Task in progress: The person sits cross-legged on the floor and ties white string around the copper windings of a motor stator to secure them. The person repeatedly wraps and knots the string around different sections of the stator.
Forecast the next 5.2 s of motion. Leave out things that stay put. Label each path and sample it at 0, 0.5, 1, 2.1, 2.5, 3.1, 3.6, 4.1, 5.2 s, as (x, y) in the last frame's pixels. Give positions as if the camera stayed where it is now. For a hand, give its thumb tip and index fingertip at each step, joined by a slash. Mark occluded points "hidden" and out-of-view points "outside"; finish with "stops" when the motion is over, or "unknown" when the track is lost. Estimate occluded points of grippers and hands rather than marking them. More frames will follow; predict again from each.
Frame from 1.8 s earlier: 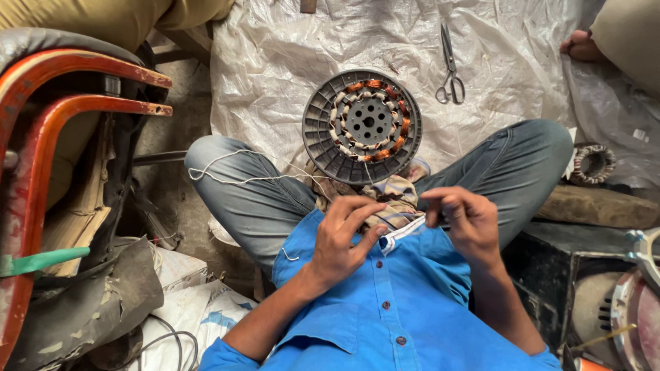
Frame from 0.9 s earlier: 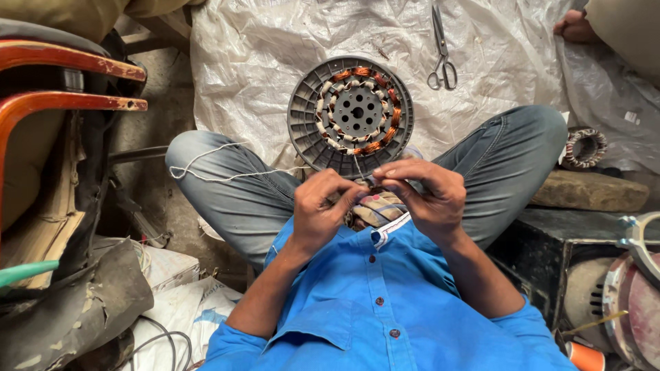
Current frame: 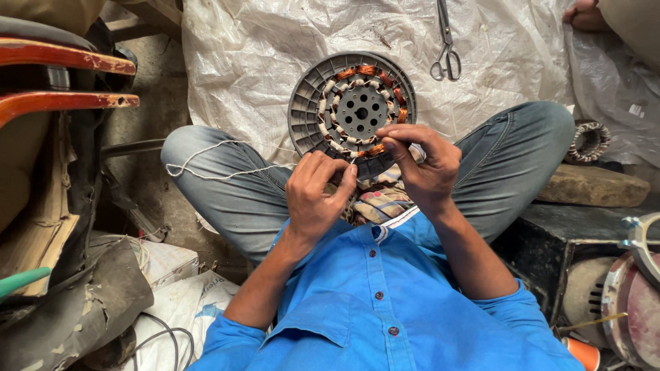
white string: (245, 171) (246, 172) (245, 173) (346, 189) (327, 191) (341, 164) (422, 178) (478, 163) (459, 161)
left hand: (353, 167)/(346, 169) (353, 167)/(345, 170) (351, 164)/(354, 149) (382, 215)/(384, 200) (365, 224)/(366, 203) (322, 170)/(344, 167) (357, 188)/(365, 186) (349, 188)/(356, 181) (367, 173)/(362, 168)
right hand: (384, 141)/(389, 135) (385, 143)/(390, 139) (373, 127)/(377, 119) (351, 269)/(343, 260) (378, 207)/(385, 185) (475, 191)/(472, 183) (461, 164)/(477, 145) (582, 177)/(573, 177) (540, 16)/(541, 20)

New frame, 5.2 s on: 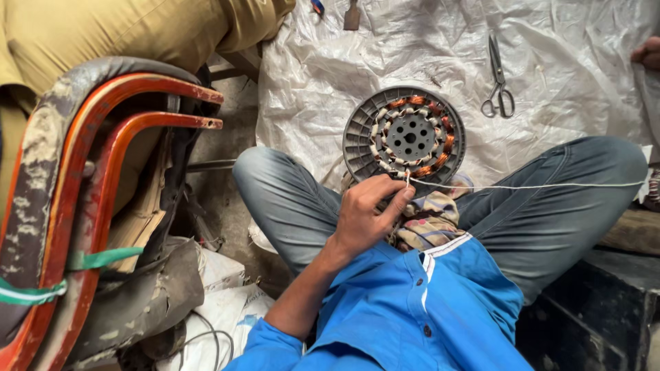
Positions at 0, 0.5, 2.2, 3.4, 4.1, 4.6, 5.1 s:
white string: (505, 188) (504, 184) (500, 189) (407, 224) (424, 214) (415, 238) (386, 212)
left hand: (410, 193)/(405, 188) (406, 190)/(402, 186) (402, 205)/(400, 201) (415, 255)/(421, 253) (408, 240)/(411, 221) (436, 286)/(426, 274) (428, 321)/(438, 309)
right hand: (598, 51)/(599, 55) (628, 50)/(634, 53) (603, 184)/(637, 175) (423, 211)/(413, 205) (443, 246)/(439, 248) (455, 245)/(454, 256) (388, 242)/(382, 232)

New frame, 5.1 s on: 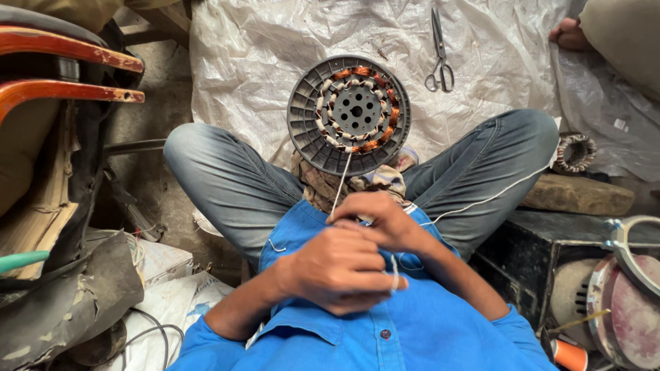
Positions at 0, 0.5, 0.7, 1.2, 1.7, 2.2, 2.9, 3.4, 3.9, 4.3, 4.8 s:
white string: (340, 191) (368, 204) (375, 195) (353, 200) (348, 202) (407, 217) (348, 202) (356, 156) (317, 154) (338, 181) (338, 149)
left hand: (384, 297)/(394, 284) (330, 168)/(333, 156) (347, 153)/(347, 142) (350, 154)/(353, 139) (336, 158)/(350, 143) (352, 220)/(357, 211) (337, 217)/(342, 206) (292, 197)/(272, 164) (152, 156)/(147, 151) (346, 201)/(345, 176) (289, 194)/(279, 177)
right hand: (344, 222)/(339, 212) (379, 229)/(376, 225) (389, 217)/(388, 215) (360, 233)/(351, 228) (354, 242)/(342, 237) (455, 217)/(442, 220) (368, 200)/(368, 190) (390, 189)/(391, 180) (426, 158)/(431, 149) (354, 197)/(355, 185) (389, 183)/(393, 173)

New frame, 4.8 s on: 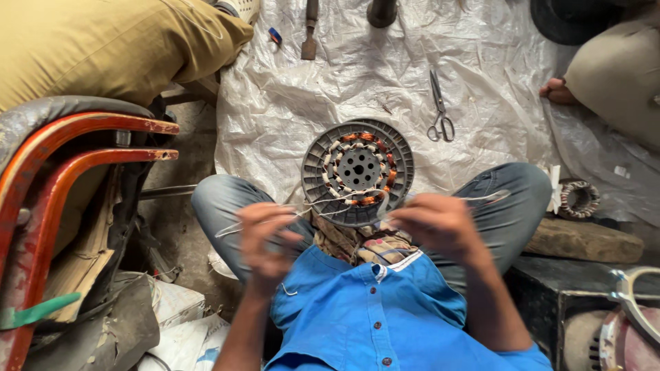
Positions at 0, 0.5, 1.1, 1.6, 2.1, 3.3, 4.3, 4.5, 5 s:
white string: (345, 197) (348, 236) (328, 283) (291, 228) (288, 221) (265, 218) (265, 218) (265, 218) (281, 220)
left hand: (300, 238)/(292, 223) (316, 241)/(317, 234) (316, 285)/(313, 283) (363, 256)/(362, 242) (352, 250)/(355, 255) (343, 213)/(341, 207) (346, 213)/(349, 203) (348, 210)/(347, 202) (356, 233)/(350, 229)
right hand: (393, 227)/(397, 218) (398, 238)/(395, 226) (500, 187)/(501, 165) (373, 254)/(366, 242) (379, 251)/(375, 233) (373, 186)/(376, 183) (361, 177)/(365, 169) (362, 176)/(366, 168) (364, 202)/(368, 185)

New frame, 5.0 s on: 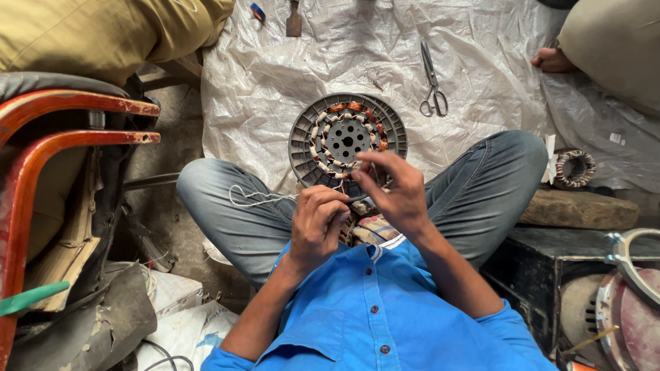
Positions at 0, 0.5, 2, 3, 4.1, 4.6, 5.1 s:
white string: (270, 200) (338, 196) (415, 191) (353, 216) (350, 208) (363, 253) (369, 258)
left hand: (348, 210)/(342, 206) (352, 234)/(356, 225) (346, 245)/(356, 229) (369, 249)/(376, 243) (360, 232)/(366, 226) (350, 216)/(357, 200) (353, 221)/(359, 207)
right hand: (354, 178)/(358, 160) (354, 251)/(352, 244) (585, 167)/(604, 164) (379, 210)/(373, 210) (357, 199)/(352, 200) (399, 319)/(400, 314) outside

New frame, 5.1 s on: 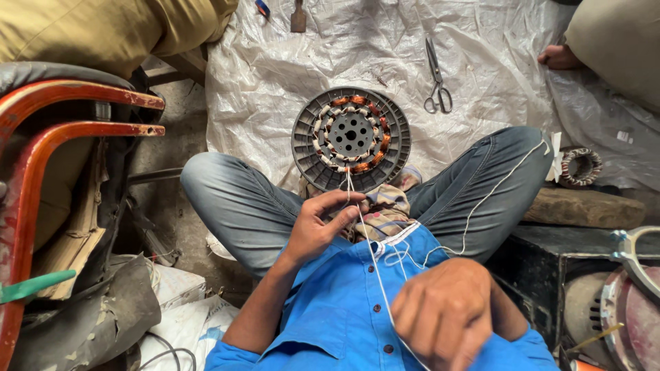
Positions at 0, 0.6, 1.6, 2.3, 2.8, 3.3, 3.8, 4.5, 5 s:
white string: (371, 249) (371, 227) (371, 225) (368, 238) (348, 200) (343, 201) (350, 231) (476, 212) (369, 192)
left hand: (356, 213)/(362, 200) (346, 207)/(351, 199) (343, 215)/(347, 204) (351, 256)/(372, 249) (347, 176)/(350, 165) (339, 177)/(345, 165) (356, 215)/(363, 203) (370, 248)/(368, 213) (261, 209)/(245, 195)
right hand: outside/(451, 364) (354, 184)/(345, 183) (361, 197)/(357, 196) (355, 204)/(354, 200) (350, 219)/(344, 215) (342, 228)/(332, 226) (355, 250)/(347, 250) (375, 237)/(371, 232) (432, 197)/(430, 190)

